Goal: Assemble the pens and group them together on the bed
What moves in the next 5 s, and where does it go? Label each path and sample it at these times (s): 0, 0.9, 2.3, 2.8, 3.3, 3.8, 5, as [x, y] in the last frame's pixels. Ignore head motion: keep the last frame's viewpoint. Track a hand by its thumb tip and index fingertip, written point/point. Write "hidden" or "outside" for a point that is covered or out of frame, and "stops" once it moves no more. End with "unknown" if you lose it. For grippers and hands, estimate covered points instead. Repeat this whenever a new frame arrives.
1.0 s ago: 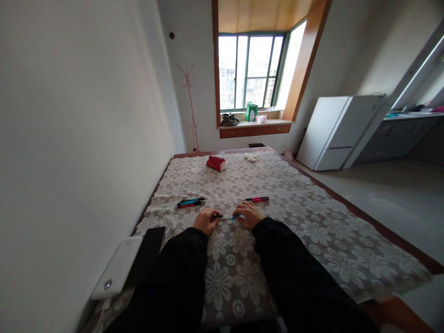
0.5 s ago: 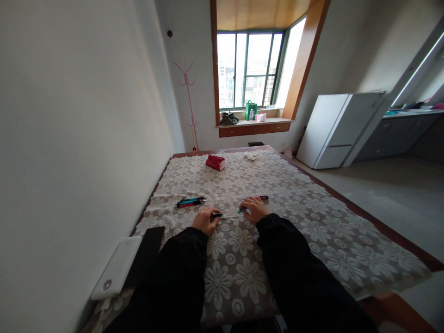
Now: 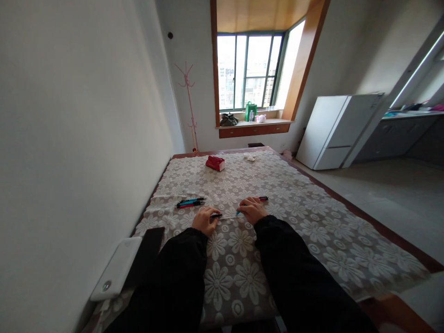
blue pen: [240, 213] [228, 215] [221, 214] [226, 220] [226, 219] [219, 212] [215, 213]
thin pen refill: [229, 218] [229, 218] [229, 218] [229, 218] [229, 218] [229, 218] [234, 208]
left hand: [217, 219]/[220, 214] [224, 220]/[224, 215] [220, 219]/[225, 214] [225, 223]/[229, 217] [225, 223]/[228, 218] [221, 216]/[223, 210] [217, 212]/[220, 209]
right hand: [240, 211]/[237, 213] [227, 217]/[230, 213] [229, 212]/[230, 215] [230, 210]/[232, 213] [230, 211]/[232, 213] [231, 211]/[229, 210] [236, 205]/[235, 207]

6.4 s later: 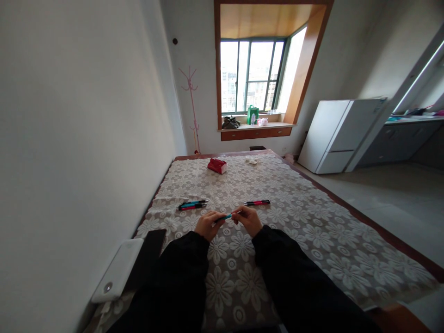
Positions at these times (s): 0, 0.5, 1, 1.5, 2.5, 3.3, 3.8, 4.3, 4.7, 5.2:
blue pen: [226, 217] [224, 216] [210, 207] [207, 209] [216, 219] [218, 221] [214, 217] [211, 217] [212, 218] [216, 219]
black pen grip section: [219, 218] [219, 218] [219, 218] [219, 218] [219, 218] [219, 218] [219, 218] [227, 220] [235, 208] [236, 208]
left hand: [224, 220]/[229, 216] [223, 219]/[226, 216] [211, 210]/[214, 205] [210, 210]/[212, 212] [221, 218]/[223, 218] [224, 221]/[225, 219] [220, 215]/[221, 213] [215, 212]/[216, 211] [218, 213]/[218, 213] [222, 218]/[221, 218]
right hand: [233, 215]/[234, 215] [230, 217]/[230, 213] [224, 233]/[218, 221] [225, 231]/[223, 228] [234, 211]/[234, 209] [228, 217]/[229, 217] [226, 223]/[226, 217] [229, 223]/[230, 222] [236, 211]/[232, 208] [238, 209]/[239, 205]

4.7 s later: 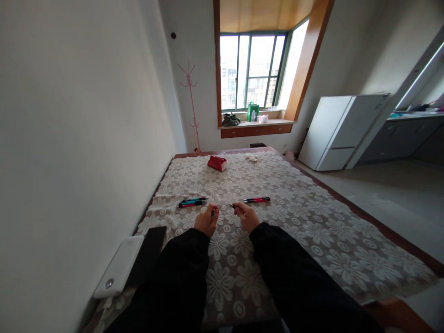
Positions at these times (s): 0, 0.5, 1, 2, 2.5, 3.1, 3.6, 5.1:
blue pen: [212, 216] [216, 217] [216, 218] [223, 219] [225, 218] [225, 219] [226, 219] [219, 211]
black pen grip section: [234, 206] [236, 206] [232, 209] [228, 218] [228, 218] [228, 218] [228, 219] [209, 205]
left hand: [217, 211]/[217, 212] [221, 216]/[221, 216] [222, 217]/[222, 217] [226, 222]/[225, 217] [226, 220]/[225, 218] [226, 222]/[225, 218] [225, 220]/[225, 222] [217, 208]/[215, 207]
right hand: [235, 210]/[232, 206] [237, 207]/[238, 204] [234, 211]/[234, 207] [228, 215]/[234, 223] [230, 215]/[232, 221] [230, 216]/[231, 219] [229, 217]/[231, 223] [228, 219]/[224, 214]

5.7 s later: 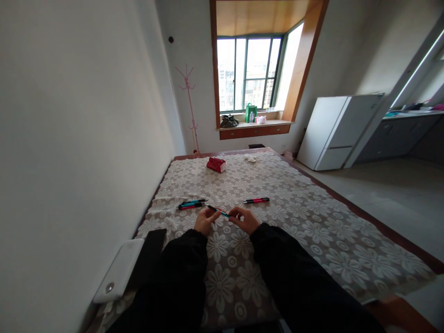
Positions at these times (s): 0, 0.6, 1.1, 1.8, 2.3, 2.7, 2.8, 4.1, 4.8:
blue pen: [221, 212] [257, 205] stops
pink pen: [191, 207] [191, 207] [191, 207] [191, 207] [193, 207] [195, 209] [195, 209] [230, 217] [229, 214]
left hand: [221, 212]/[221, 211] [206, 210]/[207, 205] [200, 212]/[202, 203] [198, 212]/[199, 205] [194, 211]/[196, 206] [195, 211]/[196, 208] [196, 211]/[198, 208] [219, 217]/[219, 218] [219, 218]/[218, 217]
right hand: [230, 218]/[229, 216] [268, 204]/[265, 202] [268, 203]/[267, 201] [267, 202]/[267, 200] [266, 201]/[267, 198] [259, 198]/[257, 196] [258, 198]/[257, 197] [237, 216]/[238, 221] [238, 214]/[239, 218]

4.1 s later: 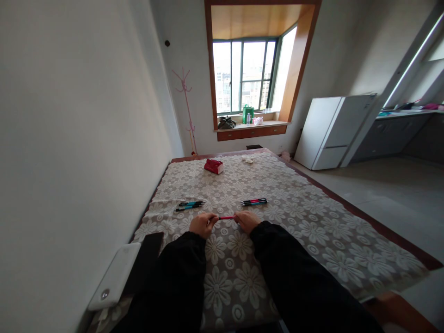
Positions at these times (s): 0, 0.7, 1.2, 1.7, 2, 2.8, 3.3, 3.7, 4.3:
right hand: [235, 217]/[236, 222] [236, 215]/[237, 219] [234, 218]/[233, 216] [234, 218]/[232, 216] [235, 219]/[232, 216] [238, 214]/[235, 214] [230, 223]/[227, 213] [237, 216]/[236, 218] [233, 221]/[232, 221]

